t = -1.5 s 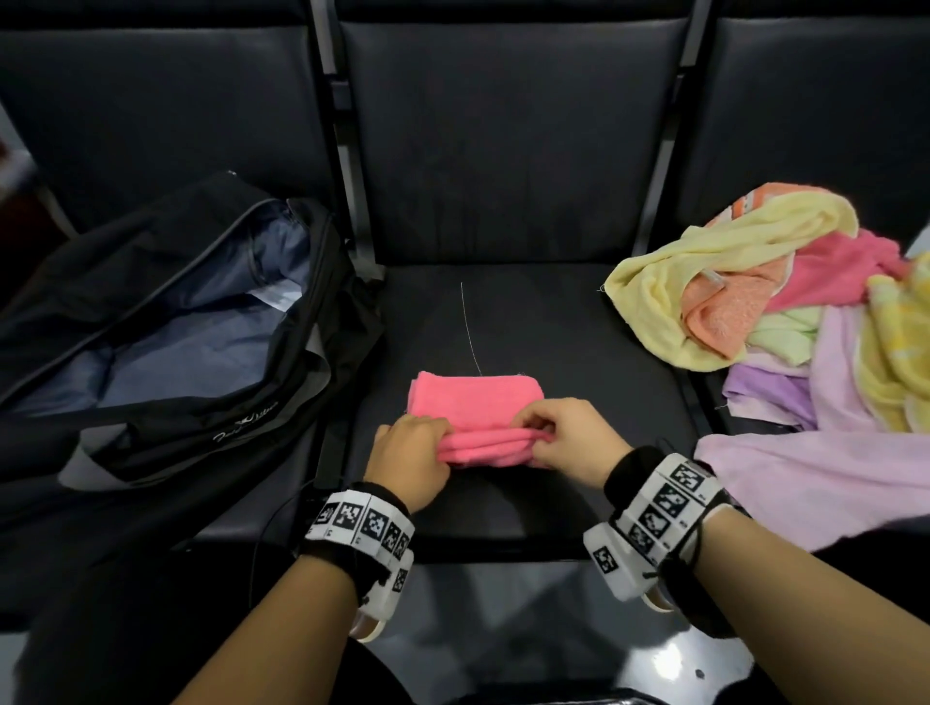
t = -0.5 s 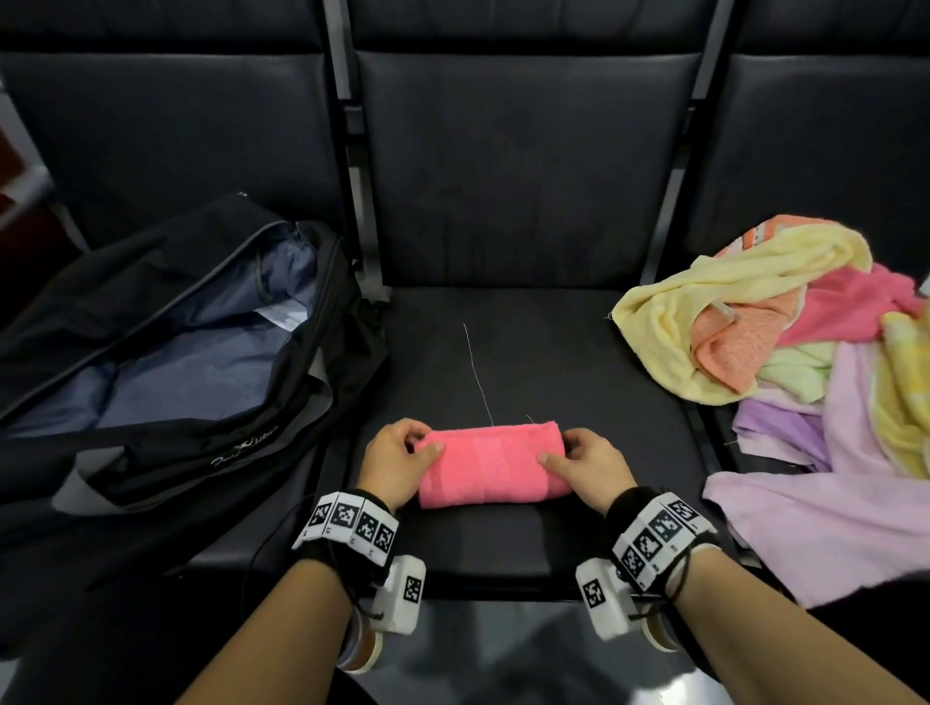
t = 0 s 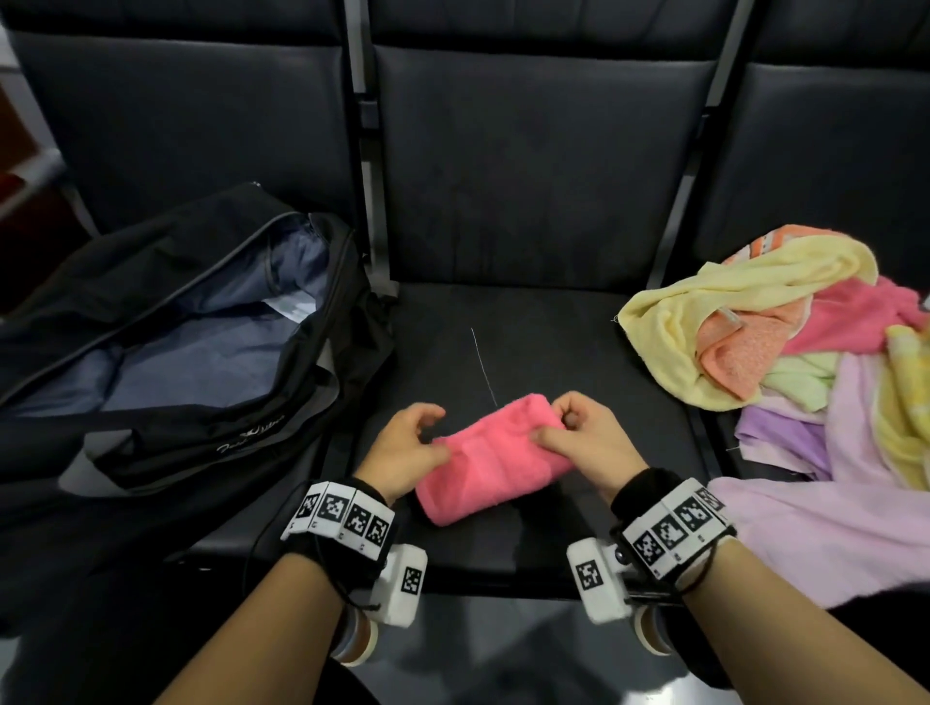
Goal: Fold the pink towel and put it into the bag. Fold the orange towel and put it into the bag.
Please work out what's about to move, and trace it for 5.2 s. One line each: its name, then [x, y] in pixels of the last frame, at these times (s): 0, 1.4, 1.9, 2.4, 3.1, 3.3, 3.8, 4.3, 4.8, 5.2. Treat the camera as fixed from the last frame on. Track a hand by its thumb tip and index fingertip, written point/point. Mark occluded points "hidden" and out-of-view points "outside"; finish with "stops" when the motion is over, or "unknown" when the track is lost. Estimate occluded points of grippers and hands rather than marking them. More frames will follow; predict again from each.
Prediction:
bright pink towel: [491, 459] [246, 353] [274, 330] [256, 326] stops
orange patterned towel: [747, 345] [747, 345] [747, 345] [747, 345] [747, 345] [752, 333] [785, 343] [791, 360] [830, 402] [780, 416]
pale yellow towel: [712, 298] [712, 298] [712, 298] [712, 298] [712, 298] [712, 298] [806, 292] [825, 390] outside outside
left hand: [450, 454]/[445, 414] [245, 353]/[225, 341] [261, 335]/[255, 310] [313, 281]/[314, 256] [684, 378]/[685, 349] [684, 375]/[678, 350] [668, 317]/[674, 310] [686, 372]/[711, 343] [704, 420]/[722, 378] [626, 440]/[637, 421]
right hand: [535, 441]/[551, 430] [268, 335]/[264, 321] [293, 324]/[289, 305] [414, 301]/[398, 282] [735, 383]/[720, 342] [721, 362]/[713, 327] [862, 352]/[873, 330] [791, 384]/[812, 335] [715, 395]/[712, 352] [626, 425]/[604, 385]

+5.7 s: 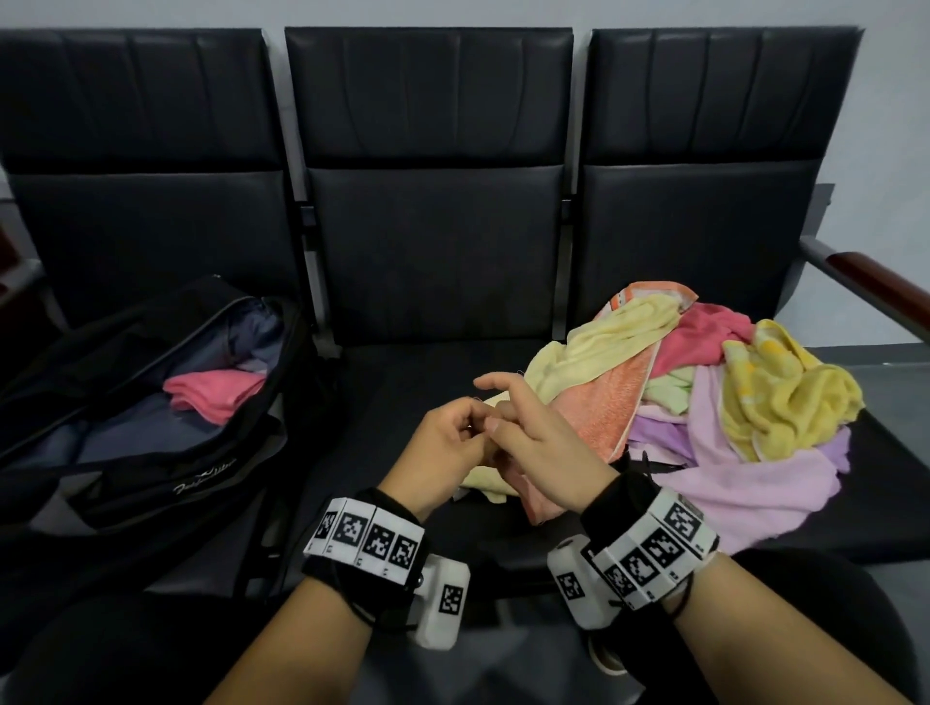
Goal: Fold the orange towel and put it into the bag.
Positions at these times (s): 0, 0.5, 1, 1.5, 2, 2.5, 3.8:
orange patterned towel: [596, 407] [566, 424] [510, 437] [434, 426] [423, 430] [460, 481] [439, 421]
left hand: [500, 434]/[505, 425] [492, 409]/[500, 410] [446, 388]/[455, 397] [316, 334]/[324, 327] [313, 376]/[313, 356] [474, 445]/[485, 429] [273, 326]/[268, 342]
right hand: [490, 420]/[474, 383] [510, 420]/[490, 403] [493, 377]/[490, 381] [544, 412]/[552, 414] [500, 401]/[513, 397] [475, 445]/[482, 452] [574, 380]/[562, 375]

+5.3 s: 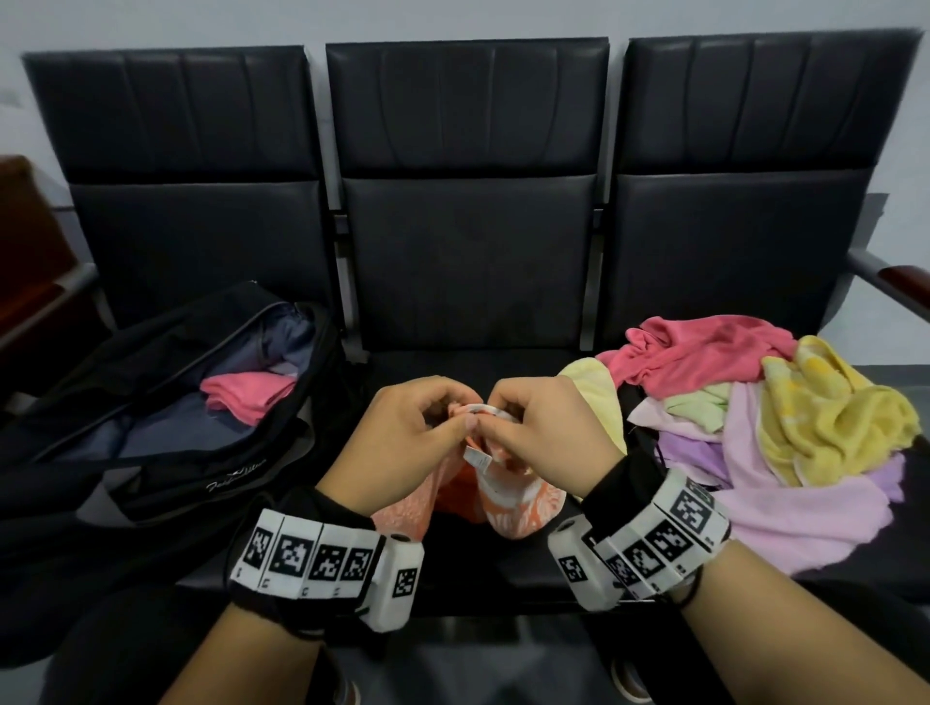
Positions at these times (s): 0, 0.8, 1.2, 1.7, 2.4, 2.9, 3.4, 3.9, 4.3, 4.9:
orange patterned towel: [472, 491] [404, 449] [432, 400] [443, 407] [437, 322] [481, 496] [482, 485] [479, 486] [476, 485] [509, 478]
left hand: [476, 418]/[486, 407] [271, 311]/[288, 297] [229, 306]/[247, 288] [207, 286]/[225, 268] [245, 308]/[253, 291] [330, 510]/[343, 511] [355, 466]/[363, 463] [364, 457]/[358, 442] [369, 486]/[376, 487] [407, 480]/[414, 472]
right hand: [466, 414]/[493, 432] [548, 435]/[554, 421] [587, 322]/[581, 317] [636, 281]/[639, 246] [616, 279]/[610, 279] [600, 457]/[604, 465] [588, 423]/[583, 410] [568, 420]/[574, 412] [553, 449]/[564, 454] [586, 441]/[591, 429]

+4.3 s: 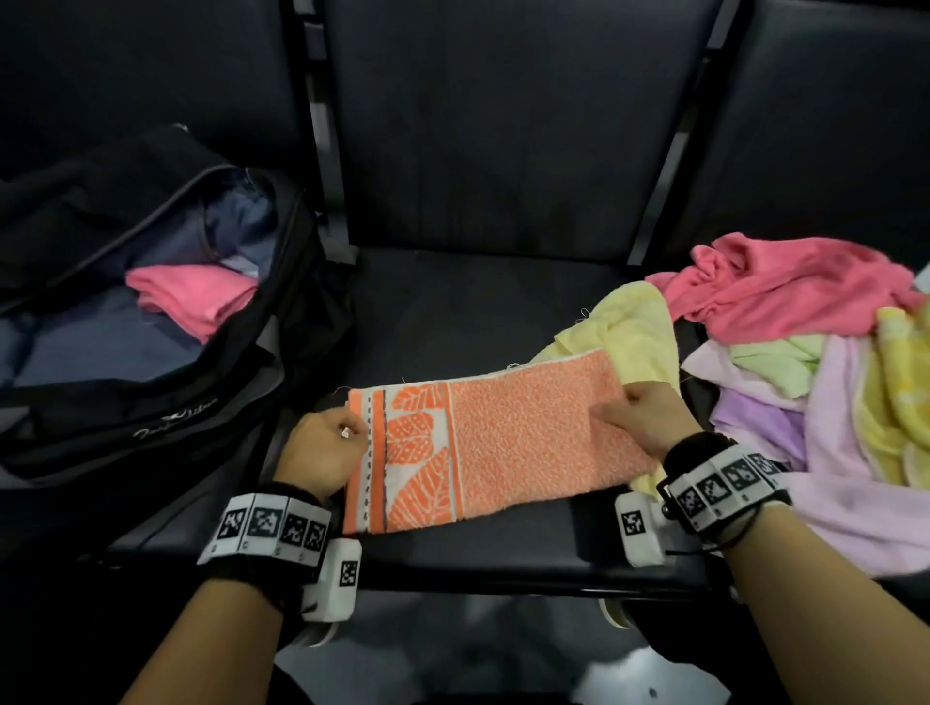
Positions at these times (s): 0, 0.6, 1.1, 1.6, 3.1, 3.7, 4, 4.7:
orange patterned towel: [494, 443] [542, 447] [467, 450] [461, 446] [473, 435] [485, 460] [485, 462] [430, 438]
left hand: [358, 434]/[367, 436] [407, 434]/[416, 426] [431, 444]/[421, 416] [403, 466]/[414, 422] [423, 464]/[434, 435] [446, 442]/[443, 434] [446, 439]/[440, 445] [435, 470]/[430, 358]
right hand: [594, 406]/[606, 412] [652, 412]/[658, 395] [475, 433]/[474, 404] [503, 493]/[486, 483] [514, 438]/[507, 425] [535, 427]/[546, 443] [532, 436]/[553, 438] [442, 420]/[464, 387]

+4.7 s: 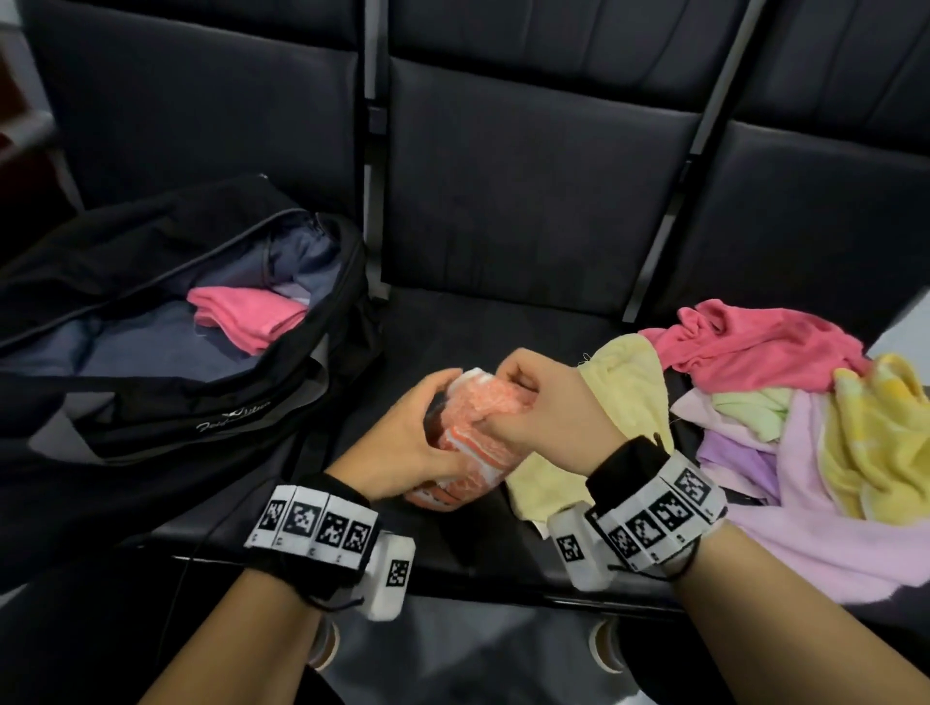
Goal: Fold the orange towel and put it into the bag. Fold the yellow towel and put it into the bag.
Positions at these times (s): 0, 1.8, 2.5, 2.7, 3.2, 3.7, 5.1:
orange patterned towel: [471, 439] [197, 336] [181, 332] stops
pale yellow towel: [618, 395] [618, 395] [618, 395] [592, 431] [573, 420] [547, 442] [483, 427]
left hand: [473, 466]/[470, 375] [191, 330]/[162, 336] [515, 414]/[519, 394] [547, 477]/[538, 445] [497, 422]/[520, 413] [521, 433]/[512, 394] [341, 376]/[370, 358]
right hand: [484, 423]/[503, 397] [236, 332]/[236, 305] [589, 435]/[577, 412] [609, 494]/[597, 456] [611, 464]/[608, 461] [562, 403]/[561, 410] [610, 407]/[590, 409]

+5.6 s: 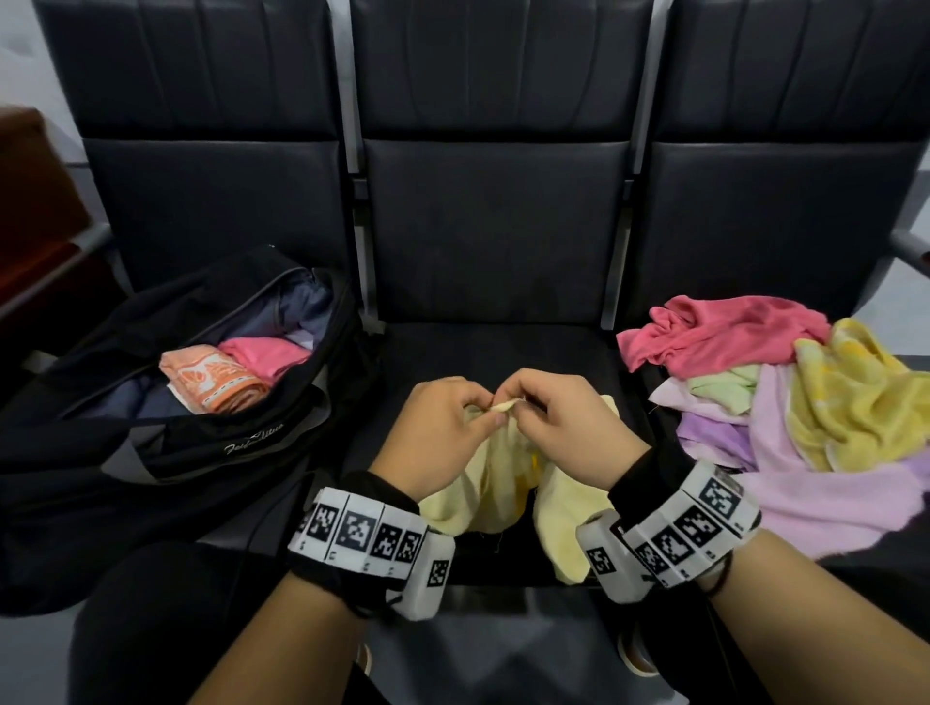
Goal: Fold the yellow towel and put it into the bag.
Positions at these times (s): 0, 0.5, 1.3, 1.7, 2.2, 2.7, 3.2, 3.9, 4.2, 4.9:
pale yellow towel: [506, 477] [498, 431] [473, 419] [486, 468] [480, 480] [448, 441] [430, 411] [449, 389] [455, 389] [478, 292]
left hand: [505, 411]/[503, 411] [405, 359]/[412, 365] [440, 326]/[451, 310] [481, 382]/[475, 358] [494, 396]/[498, 380] [404, 326]/[417, 310] [292, 293]/[306, 277] [238, 258]/[254, 245] [213, 228]/[237, 212] [289, 238]/[307, 225]
right hand: [514, 408]/[497, 414] [627, 413]/[604, 406] [554, 375]/[523, 353] [495, 398]/[500, 402] [487, 390]/[499, 396] [544, 463]/[568, 463] [597, 395]/[605, 395] [646, 285]/[648, 280] [686, 263]/[697, 238] [684, 234]/[689, 237]

